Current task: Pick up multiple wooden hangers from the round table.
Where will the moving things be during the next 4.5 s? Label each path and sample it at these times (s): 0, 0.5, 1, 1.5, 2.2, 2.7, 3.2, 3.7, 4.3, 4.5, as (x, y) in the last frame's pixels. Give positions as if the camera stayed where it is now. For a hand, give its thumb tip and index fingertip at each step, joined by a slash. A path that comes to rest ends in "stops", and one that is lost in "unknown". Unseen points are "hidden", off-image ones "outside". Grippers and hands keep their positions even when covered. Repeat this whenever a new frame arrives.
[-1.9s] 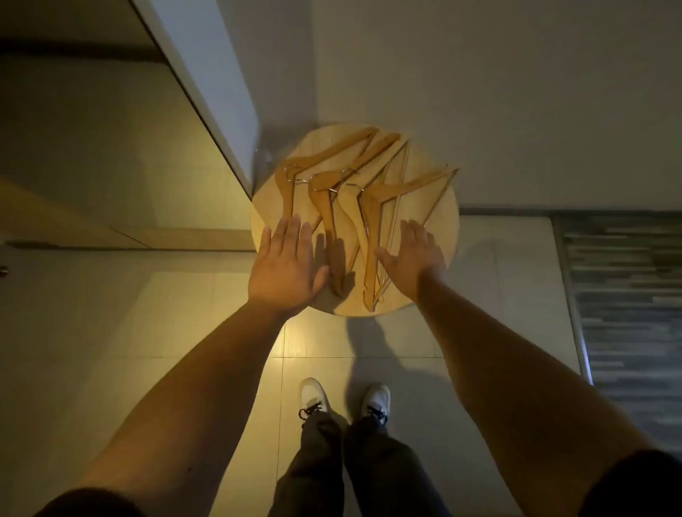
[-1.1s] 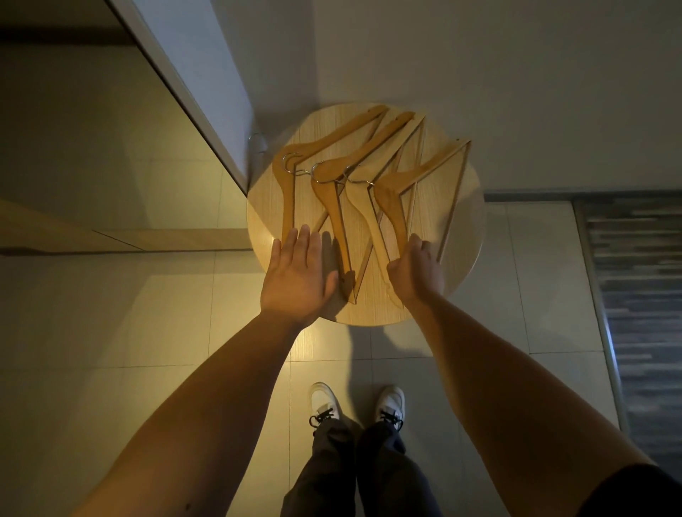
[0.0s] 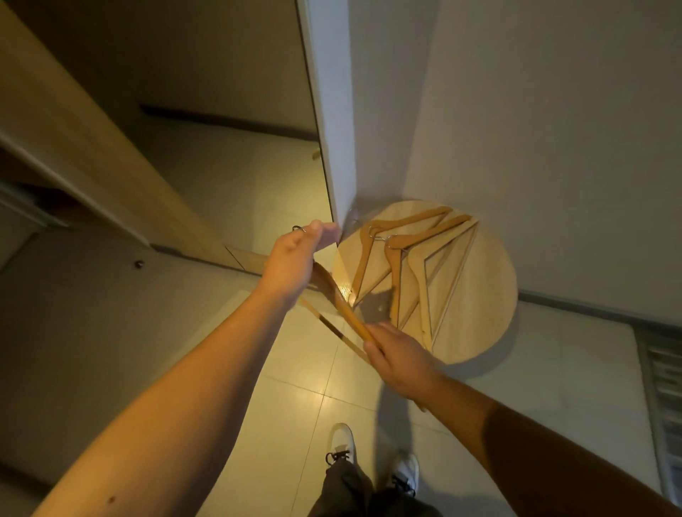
brown wooden hanger: (324, 286) (321, 302) (337, 297) (339, 304) (339, 280) (326, 281) (317, 295) (309, 298) (333, 271) (328, 279)
pale wooden hanger: (428, 265) (427, 264) (433, 266) (411, 253) (352, 281) (339, 285) (321, 299) (315, 300) (342, 271) (337, 279)
brown wooden hanger: (403, 254) (403, 254) (403, 254) (403, 254) (403, 254) (403, 254) (402, 253) (413, 247) (354, 264) (347, 277)
left hand: (315, 223)/(342, 228) (305, 254)/(328, 259) (327, 261)/(348, 264) (346, 250)/(367, 248) (335, 225)/(348, 214) (316, 217)/(335, 219) (301, 240)/(319, 253) (303, 244)/(319, 252) (324, 207)/(338, 199) (320, 211)/(333, 212)
right hand: (366, 337)/(359, 334) (412, 296)/(419, 293) (429, 313)/(438, 307) (438, 304)/(431, 308) (380, 323)/(378, 338) (354, 328)/(357, 341) (393, 293)/(409, 288) (418, 275)/(418, 288) (385, 304)/(381, 325) (374, 315)/(371, 337)

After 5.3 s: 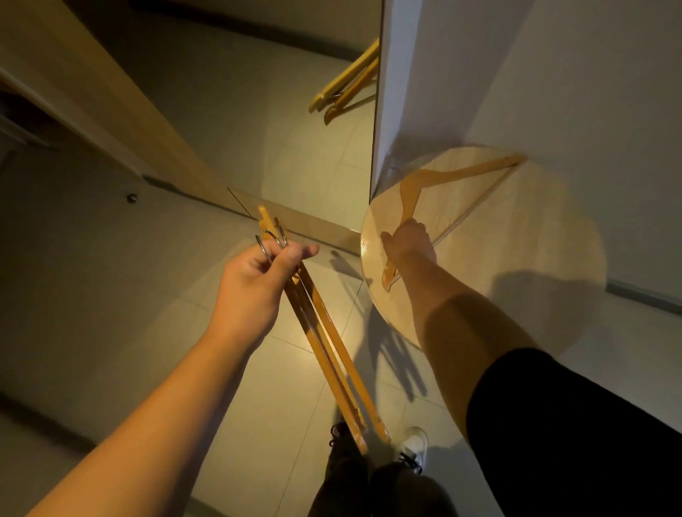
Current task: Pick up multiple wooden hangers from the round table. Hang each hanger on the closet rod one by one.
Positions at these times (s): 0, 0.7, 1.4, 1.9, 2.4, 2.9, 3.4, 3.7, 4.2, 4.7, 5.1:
brown wooden hanger: (299, 309) (305, 333) outside outside outside outside outside outside outside outside outside
pale wooden hanger: (306, 305) (315, 328) outside outside outside outside outside outside outside outside outside
brown wooden hanger: (320, 307) (324, 343) hidden hidden hidden outside outside outside outside outside outside
brown wooden hanger: (424, 194) (462, 238) hidden outside outside outside outside outside outside outside outside
left hand: (295, 246)/(311, 248) (300, 234)/(320, 240) unknown
right hand: (380, 231)/(401, 232) (471, 290)/(469, 298) outside outside outside outside outside outside outside outside outside

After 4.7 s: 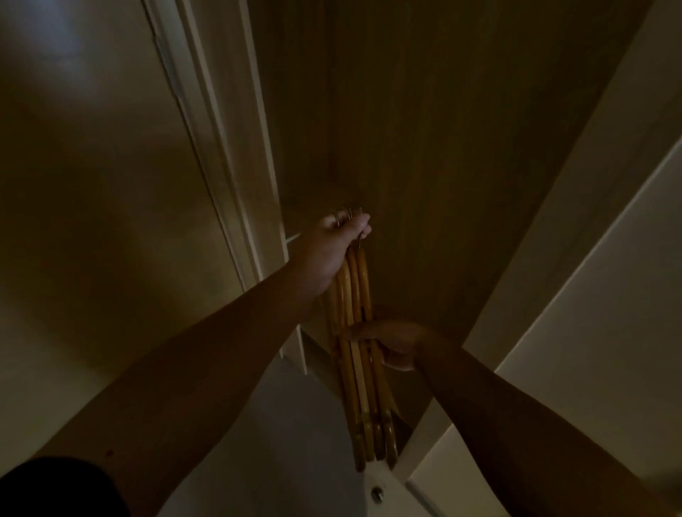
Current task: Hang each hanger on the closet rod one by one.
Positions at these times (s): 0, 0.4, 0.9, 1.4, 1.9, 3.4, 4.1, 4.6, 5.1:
brown wooden hanger: (340, 314) (344, 236) (356, 191) (373, 167) (399, 46) outside outside outside outside
pale wooden hanger: (348, 311) (350, 237) (362, 192) (380, 168) (407, 44) outside outside outside outside
brown wooden hanger: (357, 307) (358, 238) (370, 193) (388, 168) (415, 41) outside outside outside outside
brown wooden hanger: (365, 304) (366, 240) (373, 190) (387, 161) (394, 11) outside outside outside outside
left hand: (364, 215)/(369, 227) (379, 165)/(377, 171) (399, 111)/(401, 119) (416, 80)/(414, 86) outside outside outside outside outside
right hand: (341, 337)/(333, 329) (344, 254)/(342, 253) (351, 205)/(356, 207) (375, 167)/(382, 171) (394, 43)/(398, 43) outside unknown

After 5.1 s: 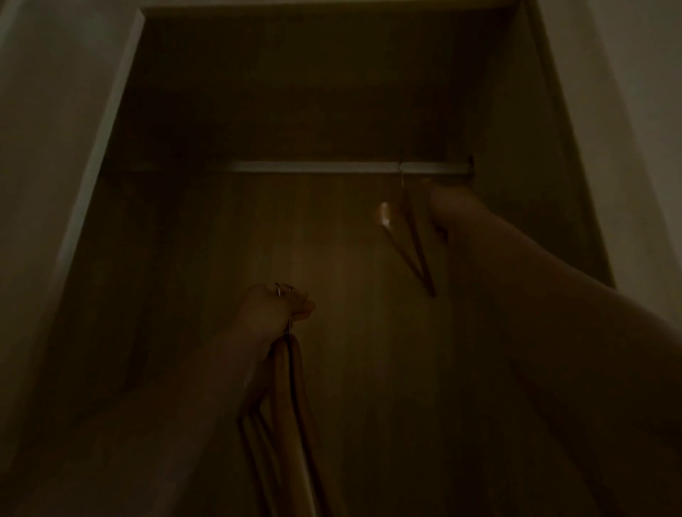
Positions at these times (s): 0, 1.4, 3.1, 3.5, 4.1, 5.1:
brown wooden hanger: (277, 400) (239, 430) (211, 394) (214, 420) (203, 447) (147, 407)
pale wooden hanger: (286, 397) (249, 424) (222, 390) (225, 413) (206, 436) (286, 216)
brown wooden hanger: (299, 394) (275, 411) (329, 229) (343, 233) stops
left hand: (306, 297)/(307, 297) (259, 278)/(264, 291) (236, 270)/(242, 278) (237, 274)/(242, 282) (220, 272)/(228, 288) (191, 273)/(198, 285)
right hand: (424, 185)/(412, 197) (270, 409)/(258, 450) (336, 220)/(330, 226) (371, 293)/(360, 291) (196, 432)/(168, 472) (293, 197)/(283, 201)

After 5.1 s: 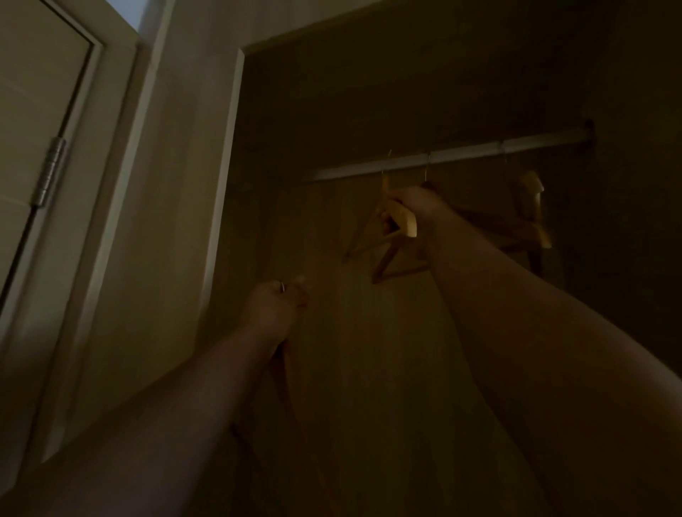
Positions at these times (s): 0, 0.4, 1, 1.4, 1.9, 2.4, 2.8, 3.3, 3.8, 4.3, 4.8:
brown wooden hanger: (280, 400) (282, 405) (301, 420) (314, 414) (336, 239) (341, 224) (343, 232) (347, 232) (345, 231) (317, 235) (320, 236)
pale wooden hanger: (384, 215) (383, 230) (385, 222) (385, 222) (385, 222) (385, 222) (385, 222) (385, 222) (385, 222) (372, 230) (374, 227)
left hand: (302, 278)/(310, 288) (302, 277)/(310, 294) (307, 274)/(310, 294) (309, 259)/(311, 279) (279, 299)/(280, 299) (288, 377)/(283, 381) (304, 374)/(305, 370) (315, 348)/(313, 333) (382, 269)/(381, 250) (344, 270)/(346, 262) (343, 266)/(346, 260)
right hand: (388, 195)/(379, 200) (385, 214)/(378, 225) (388, 372)/(361, 401) (315, 459)/(308, 475) (337, 246)/(332, 256) (344, 214)/(337, 224) (348, 218)/(344, 230) (375, 240)/(376, 225) (382, 227)/(384, 224) (344, 237)/(351, 231) (406, 218)/(413, 211)

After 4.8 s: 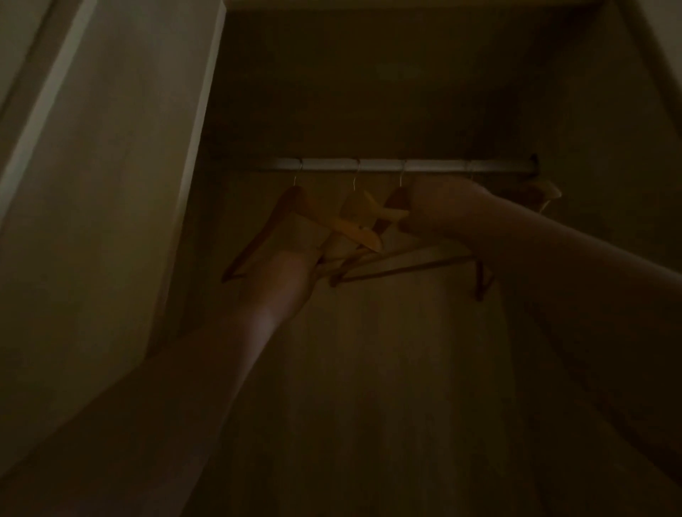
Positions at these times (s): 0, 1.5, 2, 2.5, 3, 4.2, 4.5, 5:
brown wooden hanger: (497, 219) (497, 219) (497, 219) (503, 230) (490, 230) (465, 228) stops
left hand: (322, 261)/(323, 255) (393, 349)/(383, 338) (459, 291)/(446, 251) (445, 272)/(455, 231) (447, 289)/(438, 253) (510, 290)/(499, 250) (514, 293)/(505, 253) (504, 307)/(491, 266)
right hand: (398, 216)/(399, 210) (494, 221)/(495, 222) (493, 234)/(486, 237) (482, 226)/(476, 231) (563, 230)/(562, 223) (541, 229)/(532, 224) (547, 231)/(538, 228) (548, 228)/(557, 227)

